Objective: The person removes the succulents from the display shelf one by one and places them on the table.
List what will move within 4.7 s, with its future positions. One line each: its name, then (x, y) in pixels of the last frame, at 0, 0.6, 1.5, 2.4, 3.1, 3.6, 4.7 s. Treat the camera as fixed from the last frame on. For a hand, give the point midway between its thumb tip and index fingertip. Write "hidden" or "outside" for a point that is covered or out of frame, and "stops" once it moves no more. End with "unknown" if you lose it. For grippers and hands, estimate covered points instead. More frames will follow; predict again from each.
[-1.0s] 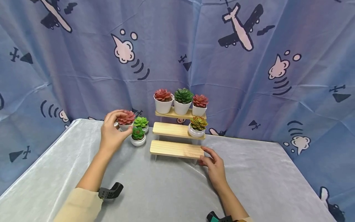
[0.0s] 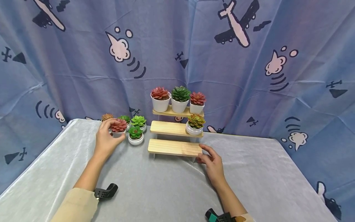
left hand: (128, 128) (128, 132) (121, 119) (168, 111) (198, 110) (204, 118) (205, 124)

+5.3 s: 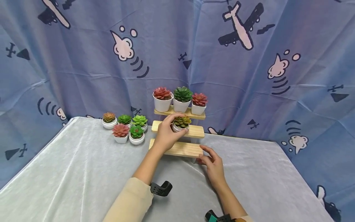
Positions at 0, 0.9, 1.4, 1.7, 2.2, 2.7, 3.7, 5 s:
yellow-green succulent in round white pot: (181, 125) (160, 121) (144, 119) (134, 118) (117, 118) (105, 119) (102, 130) (104, 131)
left hand: (193, 123) (171, 119) (156, 118) (146, 117) (128, 116) (117, 115) (114, 127) (115, 120)

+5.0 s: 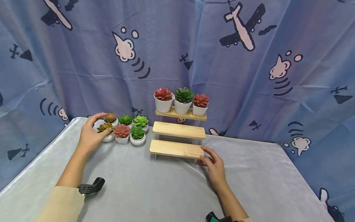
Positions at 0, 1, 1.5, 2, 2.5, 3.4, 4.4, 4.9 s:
red succulent in large round white pot: (164, 100) (164, 100) (164, 99) (164, 101) (162, 103) (152, 113) (135, 137) (137, 145)
left hand: (116, 121) (168, 94) (176, 95) (177, 96) (175, 98) (165, 108) (149, 135) (149, 144)

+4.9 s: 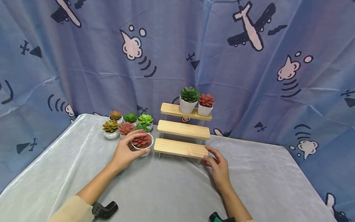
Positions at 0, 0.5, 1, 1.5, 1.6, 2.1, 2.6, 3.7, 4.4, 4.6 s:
dark green succulent in large white pot: (189, 100) (189, 100) (189, 100) (189, 100) (189, 100) (189, 100) (189, 100) (189, 101) (182, 107) (176, 110)
left hand: (154, 142) (155, 146) (154, 146) (156, 136) (157, 132) (174, 110) (196, 97) (200, 98) (193, 103) (188, 107)

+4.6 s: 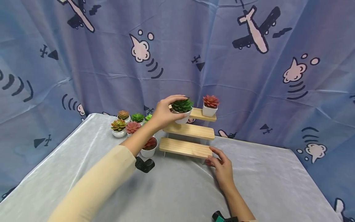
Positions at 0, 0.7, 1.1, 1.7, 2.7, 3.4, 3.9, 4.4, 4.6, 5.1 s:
dark green succulent in large white pot: (181, 110) (162, 122) (141, 125) (127, 131) (127, 142) stops
left hand: (193, 107) (173, 119) (151, 123) (137, 131) (139, 141) (161, 123) (192, 111) (216, 104) (221, 103) (224, 103)

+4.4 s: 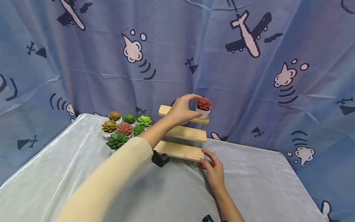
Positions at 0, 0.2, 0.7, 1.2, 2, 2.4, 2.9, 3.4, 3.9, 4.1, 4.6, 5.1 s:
red succulent in square white pot: (204, 107) (204, 107) (203, 106) (205, 108) (197, 112) (181, 115) (154, 117) (121, 120) (99, 123) (96, 123) (96, 129) (96, 137)
left hand: (208, 106) (214, 106) (216, 106) (216, 108) (209, 112) (194, 114) (167, 117) (135, 120) (113, 121) (110, 121) (109, 127) (109, 136)

